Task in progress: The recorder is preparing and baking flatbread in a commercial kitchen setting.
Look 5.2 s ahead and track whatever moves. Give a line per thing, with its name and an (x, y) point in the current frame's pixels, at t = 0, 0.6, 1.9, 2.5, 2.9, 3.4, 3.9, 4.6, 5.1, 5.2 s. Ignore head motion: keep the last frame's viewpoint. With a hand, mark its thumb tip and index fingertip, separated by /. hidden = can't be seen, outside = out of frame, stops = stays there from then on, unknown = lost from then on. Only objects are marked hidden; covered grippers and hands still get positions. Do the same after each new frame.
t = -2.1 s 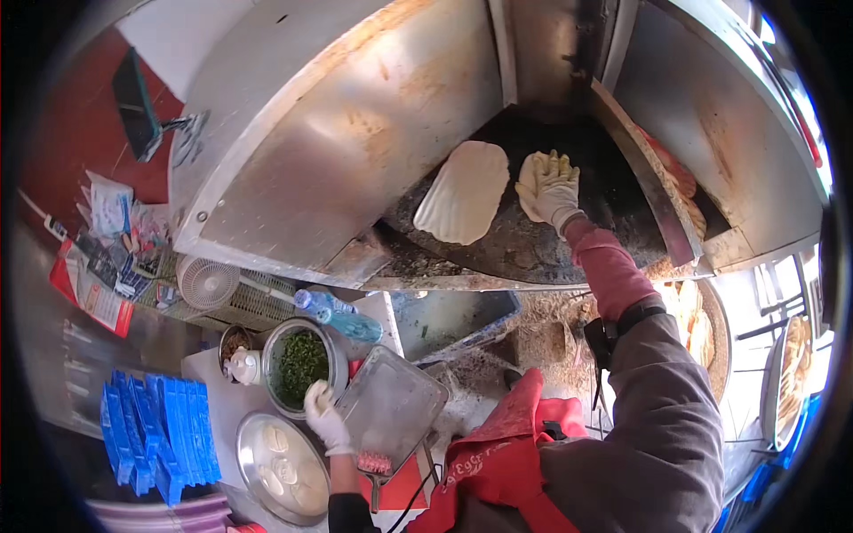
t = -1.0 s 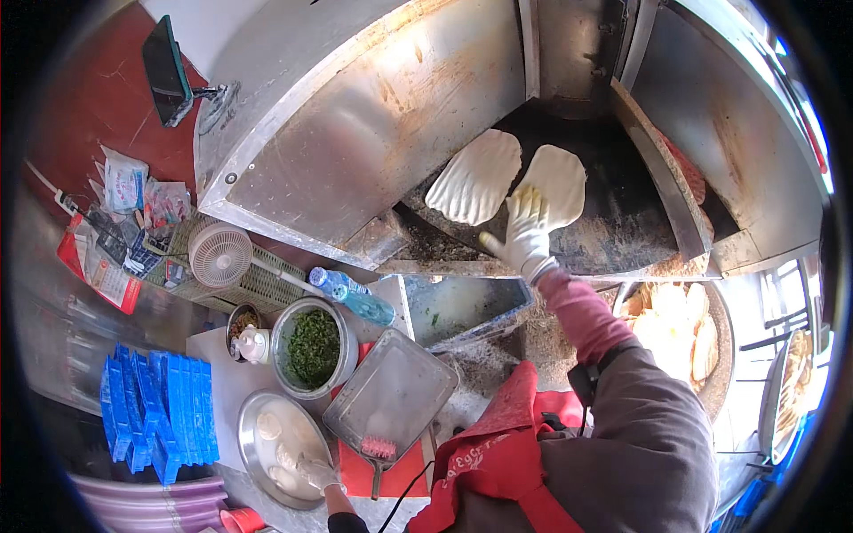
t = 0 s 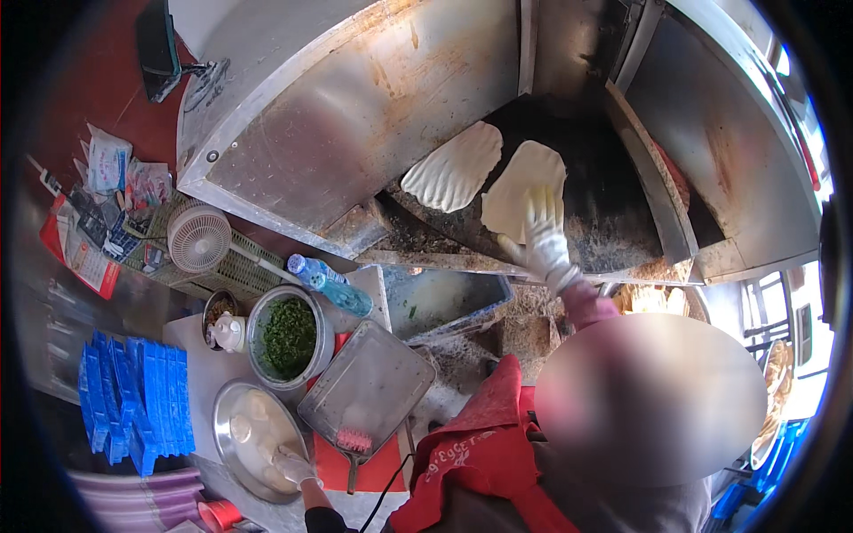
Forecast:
teal plastic bottle: (344, 296) (344, 296) (344, 296) (344, 296) (344, 296) (343, 297) (388, 283) (468, 177) (561, 195) (561, 172)
pink spiked dough roller: (353, 445) (353, 445) (353, 445) (353, 445) (353, 445) (353, 445) (353, 443) (354, 442) (430, 176) (458, 146)
flatbread dough piece: (525, 191) (524, 191) (508, 185) (511, 184) (497, 185) (491, 183) (486, 176) stops
left hand: (281, 450)/(279, 451) (282, 452)/(278, 452) (288, 450)/(282, 448) (299, 376)/(291, 363) (328, 298)/(305, 294) (331, 282)/(317, 283) (359, 273)/(357, 265) (362, 480)/(342, 470) (416, 220)/(420, 216) (452, 179)/(449, 187)
right hand: (502, 242)/(533, 195) (471, 222)/(505, 181) (474, 262)/(512, 217) (430, 256)/(464, 205) (474, 247)/(511, 207) (431, 256)/(472, 212) (412, 316)/(415, 247) (477, 196)/(488, 178) (573, 227)/(574, 185) (569, 207)/(578, 163)

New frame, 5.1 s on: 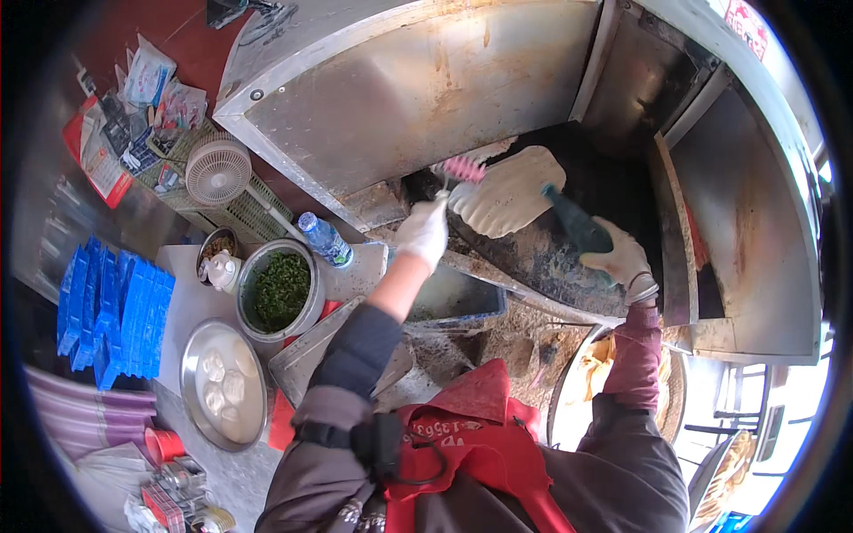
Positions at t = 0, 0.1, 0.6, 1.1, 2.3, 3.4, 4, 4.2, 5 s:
teal plastic bottle: (581, 227) (587, 205) (471, 220) (356, 244) (342, 264) stops
pink spiked dough roller: (460, 173) (494, 153) (325, 365) (304, 410) stops
flatbread dough piece: hidden hidden (237, 423) (237, 423) (349, 364) (491, 238) (577, 201) stops
left hand: (435, 212)/(440, 210) (480, 182)/(476, 189) (327, 418)/(321, 395) (272, 426)/(245, 418) (351, 360)/(348, 354) (459, 239)/(468, 232) (344, 287)/(344, 274) (260, 337)/(255, 325) (248, 394)/(241, 391)
right hand: (584, 261)/(596, 221) (586, 240)/(605, 201) (471, 266)/(480, 220) (374, 262)/(371, 237) (352, 345)/(349, 336) (500, 216)/(499, 215) (542, 204)/(572, 176) (541, 205)/(571, 179) (516, 191)/(551, 164)

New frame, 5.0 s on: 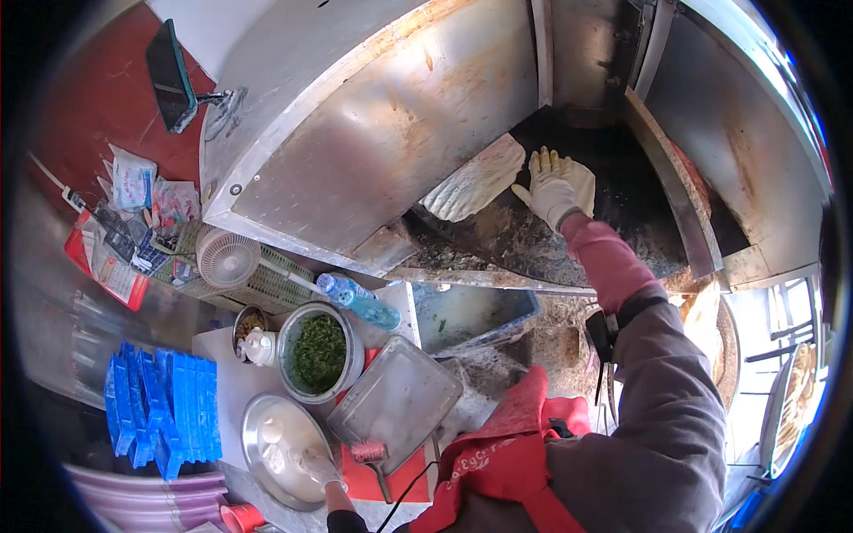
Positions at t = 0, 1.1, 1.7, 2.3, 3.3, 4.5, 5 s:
flatbread dough piece: (565, 188) (539, 208) (538, 206) (529, 205) (516, 206) (504, 206) (498, 193)
flatbread dough piece: hidden hidden hidden hidden hidden (302, 478) (405, 402)
left hand: (312, 456)/(305, 455) (321, 480)/(310, 485) (317, 471)/(307, 474) (318, 476)/(306, 478) (322, 485)/(305, 489) (300, 488)/(297, 477) (396, 398)/(391, 395)
right hand: (510, 193)/(535, 155) (518, 295)/(546, 243) (519, 225)/(541, 180) (489, 202)/(518, 161) (476, 277)/(509, 227) (460, 262)/(466, 233) (414, 411)/(387, 386)

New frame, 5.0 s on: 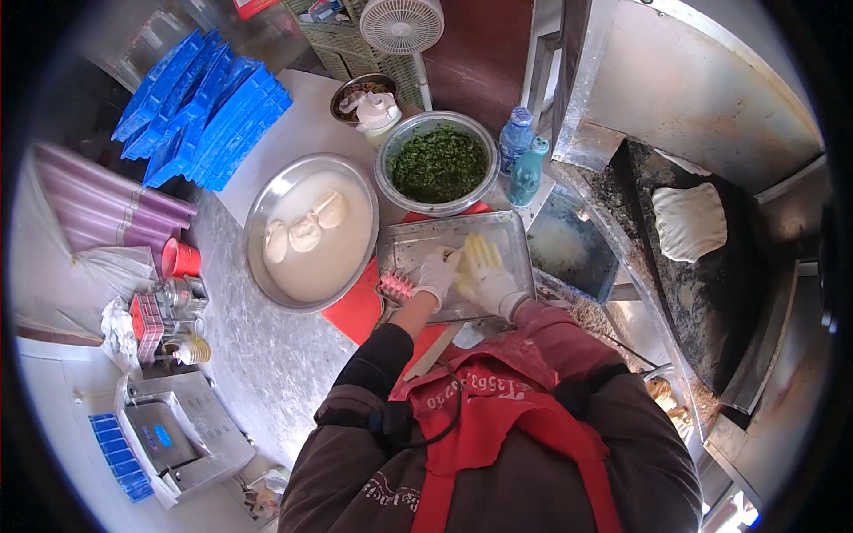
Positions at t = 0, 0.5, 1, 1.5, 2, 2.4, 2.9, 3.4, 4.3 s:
flatbread dough piece: (465, 272) (476, 266) (684, 261) (708, 272) (715, 274) (715, 278) (714, 269) (711, 272) (703, 262)
left hand: (458, 261)/(454, 255) (461, 263)/(459, 255) (665, 247)/(665, 243) (594, 226)/(598, 214) (403, 207)/(405, 190) (329, 250)/(328, 232) (295, 268)/(292, 257) (302, 271)/(300, 261) (301, 272)/(300, 266)
right hand: (467, 286)/(471, 246) (478, 260)/(477, 257) (700, 253)/(695, 247) (700, 259)/(728, 257) (680, 251)/(714, 252) (689, 243)/(721, 244) (681, 240)/(715, 239) (653, 271)/(698, 271) (632, 281)/(678, 273)

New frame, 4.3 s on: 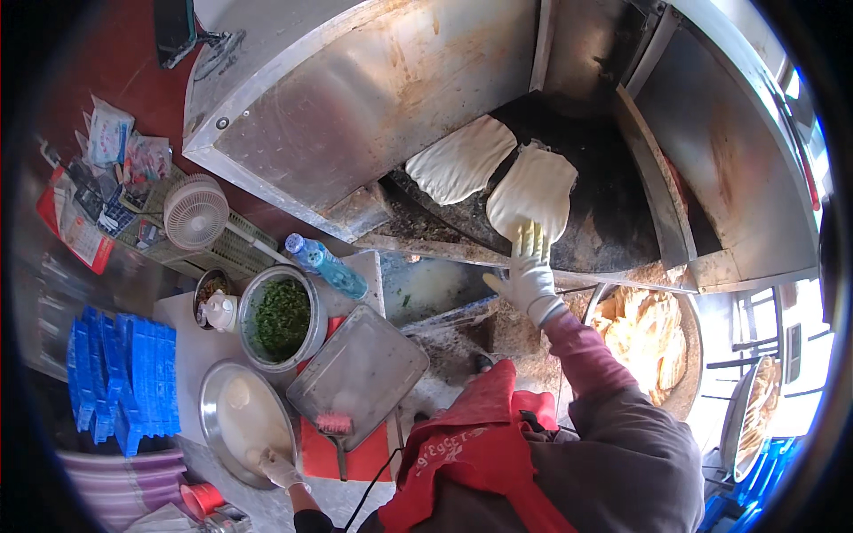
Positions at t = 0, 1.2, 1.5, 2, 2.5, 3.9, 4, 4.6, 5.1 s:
teal plastic bottle: (341, 276) (341, 276) (341, 276) (341, 276) (341, 276) (477, 196) (498, 183) (489, 170) (569, 177)
pink spiked dough roller: (335, 428) (335, 428) (335, 428) (335, 428) (335, 428) hidden hidden (335, 427) (455, 147)
flatbread dough piece: (533, 196) (526, 193) (528, 189) (515, 190) (506, 195) (480, 175) stops
left hand: (270, 456)/(267, 452) (273, 456)/(270, 452) (274, 454)/(270, 450) (302, 381)/(298, 364) (328, 283)/(299, 276) (345, 329)/(338, 306) (340, 360)/(333, 338) (348, 463)/(331, 453) (447, 188)/(445, 194)
right hand: (489, 272)/(524, 225) (445, 248)/(481, 199) (458, 202)/(502, 164) (468, 255)/(507, 212) (495, 167)/(522, 137) (484, 247)/(497, 204) (495, 236)/(510, 195) (497, 199)/(504, 182) (582, 216)/(593, 175)

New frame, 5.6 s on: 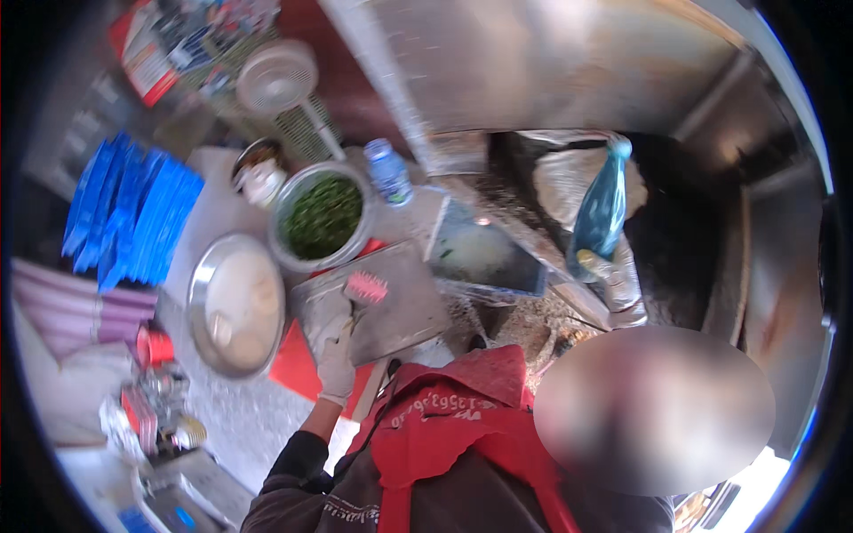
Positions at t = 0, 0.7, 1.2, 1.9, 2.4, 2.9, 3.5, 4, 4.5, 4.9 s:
teal plastic bottle: (601, 213) (405, 203) stops
pink spiked dough roller: (364, 292) (320, 348) stops
flatbread dough piece: (220, 326) (190, 351) (199, 329) (356, 312) (373, 309) (501, 237) (633, 219) (639, 220) (640, 219) (625, 211)
left hand: (350, 354)/(352, 327) (248, 338)/(229, 341) (241, 317)/(237, 310) (380, 298)/(378, 292) (380, 306)/(376, 292) (456, 215)/(463, 216) (436, 233)/(440, 220) (245, 302)/(238, 300) (261, 310)/(260, 315) (260, 331)/(264, 337)
right hand: (577, 262)/(591, 218) (430, 233)/(439, 204) (502, 287)/(505, 268) (395, 300)/(393, 270) (399, 296)/(410, 280) (524, 244)/(522, 236) (619, 223)/(650, 201) (598, 215)/(638, 202) (603, 191)/(638, 179) (529, 215)/(580, 193)

